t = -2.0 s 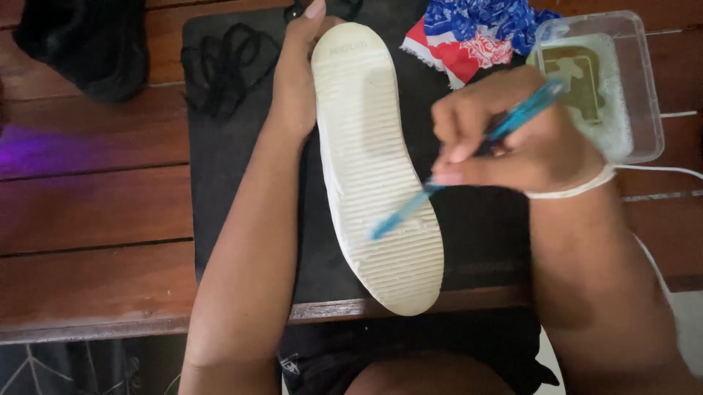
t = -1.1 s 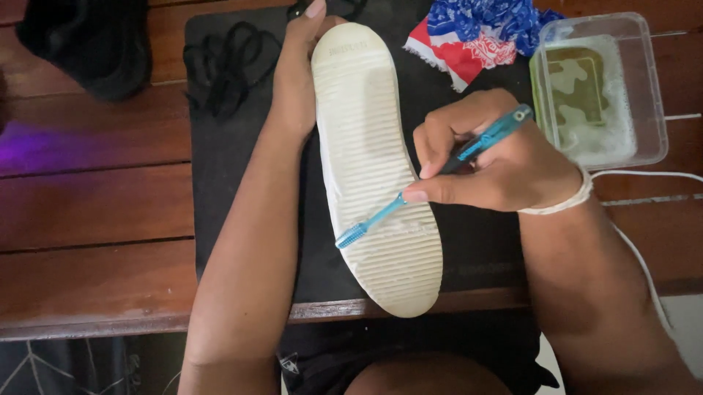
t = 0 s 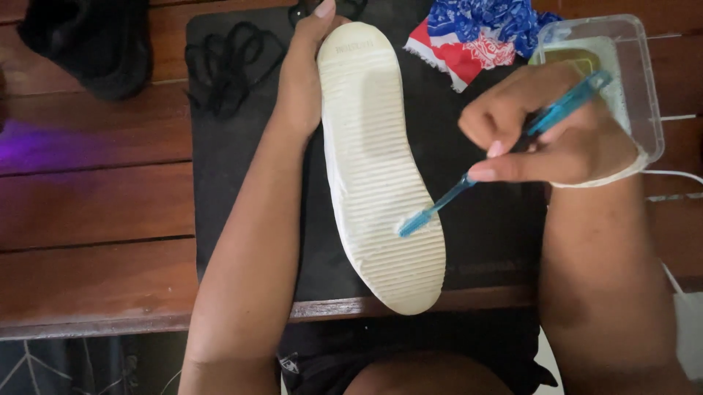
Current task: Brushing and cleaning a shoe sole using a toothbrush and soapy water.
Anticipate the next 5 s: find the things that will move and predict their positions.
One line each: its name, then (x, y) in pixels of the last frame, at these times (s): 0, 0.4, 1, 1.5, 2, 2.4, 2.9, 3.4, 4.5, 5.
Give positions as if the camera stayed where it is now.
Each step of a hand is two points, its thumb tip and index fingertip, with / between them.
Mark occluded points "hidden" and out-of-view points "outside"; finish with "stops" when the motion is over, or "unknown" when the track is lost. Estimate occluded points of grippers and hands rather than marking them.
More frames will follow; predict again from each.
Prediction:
blue toothbrush: (505, 154) (454, 158) (448, 173) (476, 182) (426, 154) (425, 128) (452, 163) (439, 205) (458, 218) (481, 195)
left hand: (329, 6)/(339, 53) (329, 5)/(343, 53) (345, 10)/(365, 30) (333, 6)/(360, 29) (333, 6)/(362, 30) (337, 4)/(368, 30) (333, 3)/(373, 42) outside/(374, 41) (336, 1)/(364, 45) (337, 0)/(359, 50)
right hand: (471, 180)/(517, 157) (431, 187)/(455, 161) (449, 169)/(475, 146) (476, 191)/(520, 157) (440, 154)/(438, 157) (430, 135)/(424, 125) (439, 176)/(463, 157) (441, 200)/(463, 189) (459, 173)/(504, 201) (493, 151)/(528, 170)

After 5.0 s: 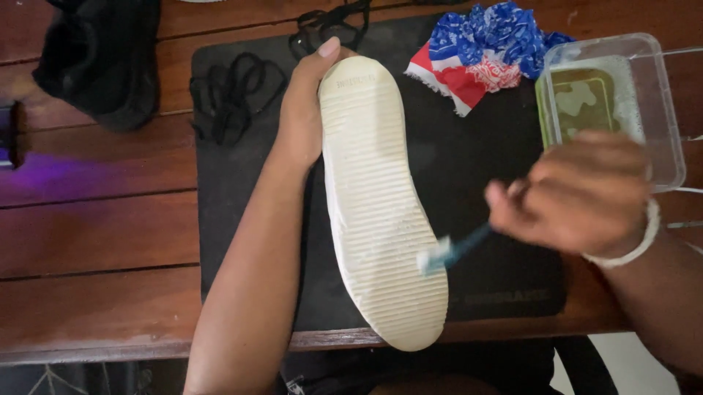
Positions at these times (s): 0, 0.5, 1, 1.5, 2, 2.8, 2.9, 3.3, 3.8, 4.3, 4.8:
blue toothbrush: (483, 233) (630, 96) (638, 100) (625, 119) (617, 123) (609, 125) (607, 128) (605, 137) (618, 115) (618, 117) (642, 101)
left hand: (333, 42)/(356, 87) (329, 45)/(362, 74) (331, 44)/(360, 73) (331, 45)/(358, 76) (329, 46)/(358, 75) (329, 44)/(362, 79) (328, 47)/(358, 80) (328, 46)/(359, 75) (329, 46)/(357, 80) (329, 47)/(351, 83) (332, 45)/(367, 77)
right hand: (494, 190)/(532, 206) (668, 97)/(682, 123) (670, 110)/(665, 116) (645, 127)/(643, 121) (635, 132)/(638, 128) (626, 130)/(637, 167) (629, 135)/(638, 178) (615, 146)/(627, 156) (635, 120)/(641, 123) (636, 120)/(643, 122) (663, 110)/(656, 116)

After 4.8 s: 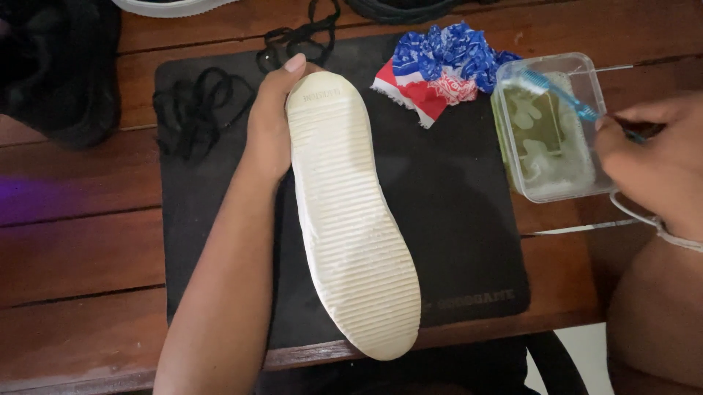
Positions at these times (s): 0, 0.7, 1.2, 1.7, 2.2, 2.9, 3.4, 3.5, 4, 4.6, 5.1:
blue toothbrush: (585, 112) (573, 120) (539, 119) (421, 216) (394, 196) (388, 194) (410, 174) (412, 174) (405, 192) (403, 203) (410, 191)
left hand: (302, 59)/(337, 91) (301, 61)/(334, 92) (301, 59)/(306, 109) (306, 60)/(311, 97) (301, 57)/(334, 74) (307, 62)/(319, 77) (306, 55)/(308, 103) (305, 55)/(308, 105) (305, 54)/(315, 99) (307, 56)/(312, 100) (303, 55)/(315, 108)
right hand: (603, 119)/(598, 125) (589, 125)/(589, 128) (546, 126)/(576, 142) (442, 217)/(437, 198) (401, 152)/(451, 184) (389, 182)/(409, 175) (400, 197)/(433, 159) (401, 199)/(435, 160) (387, 215)/(431, 176) (388, 225)/(434, 186) (396, 218)/(448, 185)

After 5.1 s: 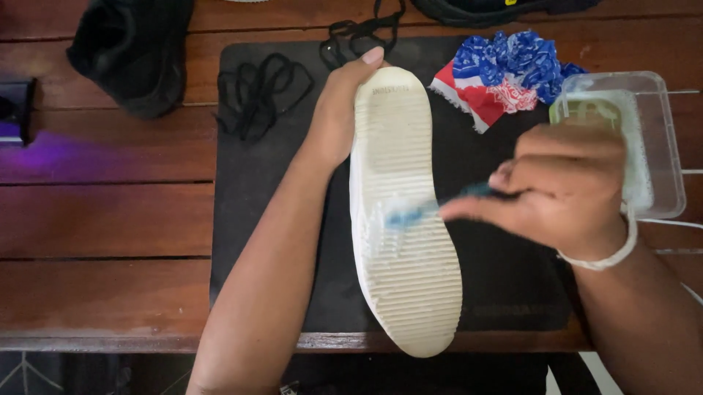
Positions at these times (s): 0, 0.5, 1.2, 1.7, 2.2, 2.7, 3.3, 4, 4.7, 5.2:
shoe with white ribbed sole: (398, 208) (399, 208) (399, 208) (400, 208) (398, 208) (399, 208) (400, 210) (412, 210) stops
blue toothbrush: (467, 195) (489, 195) (517, 182) (511, 199) (499, 172) (479, 179) (480, 155) (474, 165) (468, 189) (460, 236)
left hand: (378, 52)/(380, 105) (379, 52)/(391, 95) (378, 50)/(392, 95) (376, 48)/(397, 97) (376, 49)/(383, 102) (378, 49)/(387, 104) (383, 52)/(369, 97) (388, 64)/(408, 60) (393, 88)/(405, 59) (390, 79)/(406, 60)
right hand: (450, 220)/(506, 193) (469, 223)/(517, 186) (487, 210)/(567, 179) (495, 234)/(548, 196) (482, 189)/(539, 167) (471, 191)/(520, 172) (460, 168)/(521, 157) (460, 185)/(511, 169) (455, 207)/(503, 179) (444, 258)/(476, 235)

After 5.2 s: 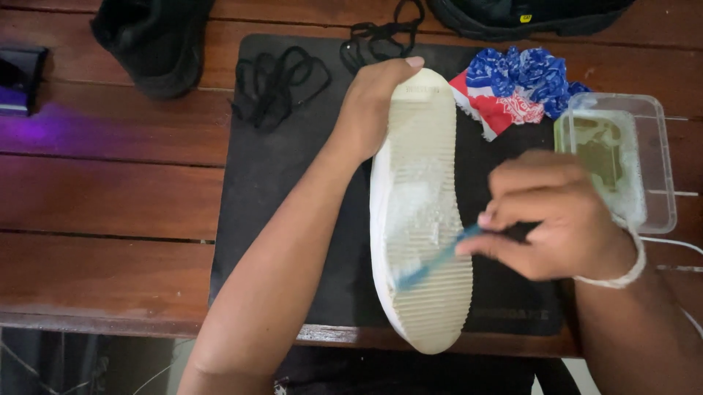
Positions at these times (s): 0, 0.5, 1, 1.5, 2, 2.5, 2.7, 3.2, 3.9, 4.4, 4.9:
blue toothbrush: (470, 233) (475, 233) (471, 225) (468, 246) (478, 236) (500, 210) (466, 240) (476, 229) (465, 246) (487, 235) (507, 212)
left hand: (405, 81)/(421, 64) (402, 72)/(421, 65) (407, 96)/(412, 61) (404, 70)/(417, 75) (403, 80)/(419, 74) (407, 72)/(410, 82) (401, 78)/(414, 64) (410, 100)/(410, 67) (408, 68)/(398, 95) stops
right hand: (454, 252)/(486, 233) (461, 254)/(496, 232) (456, 241)/(493, 221) (447, 264)/(497, 246) (469, 258)/(504, 231) (481, 229)/(524, 206) (448, 255)/(502, 238) (465, 246)/(498, 219) (449, 267)/(497, 243) (478, 255)/(512, 232) (490, 232)/(536, 205)

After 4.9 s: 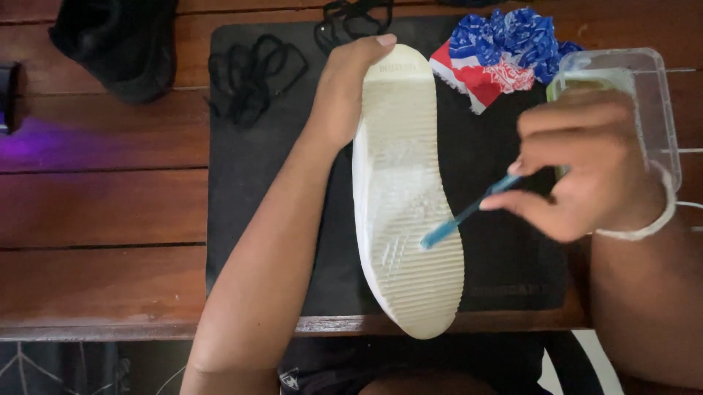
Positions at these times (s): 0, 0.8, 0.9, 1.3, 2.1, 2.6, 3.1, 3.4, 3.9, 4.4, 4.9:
blue toothbrush: (497, 189) (511, 183) (518, 167) (516, 175) (502, 197) (505, 202) (503, 205) (480, 205) (482, 207) (481, 200) (449, 213)
left hand: (385, 39)/(379, 70) (382, 46)/(392, 64) (384, 39)/(374, 72) (384, 39)/(378, 72) (383, 40)/(392, 64) (389, 42)/(381, 71) (389, 42)/(376, 77) (384, 42)/(376, 76) (385, 45)/(390, 71) (383, 42)/(369, 77) (382, 44)/(371, 76)
right hand: (480, 212)/(528, 178) (488, 203)/(532, 176) (494, 190)/(549, 161) (493, 206)/(542, 166) (480, 224)/(525, 190) (486, 227)/(543, 194) (485, 228)/(543, 193) (455, 228)/(503, 203) (461, 230)/(515, 202) (460, 226)/(507, 192) (427, 238)/(471, 208)

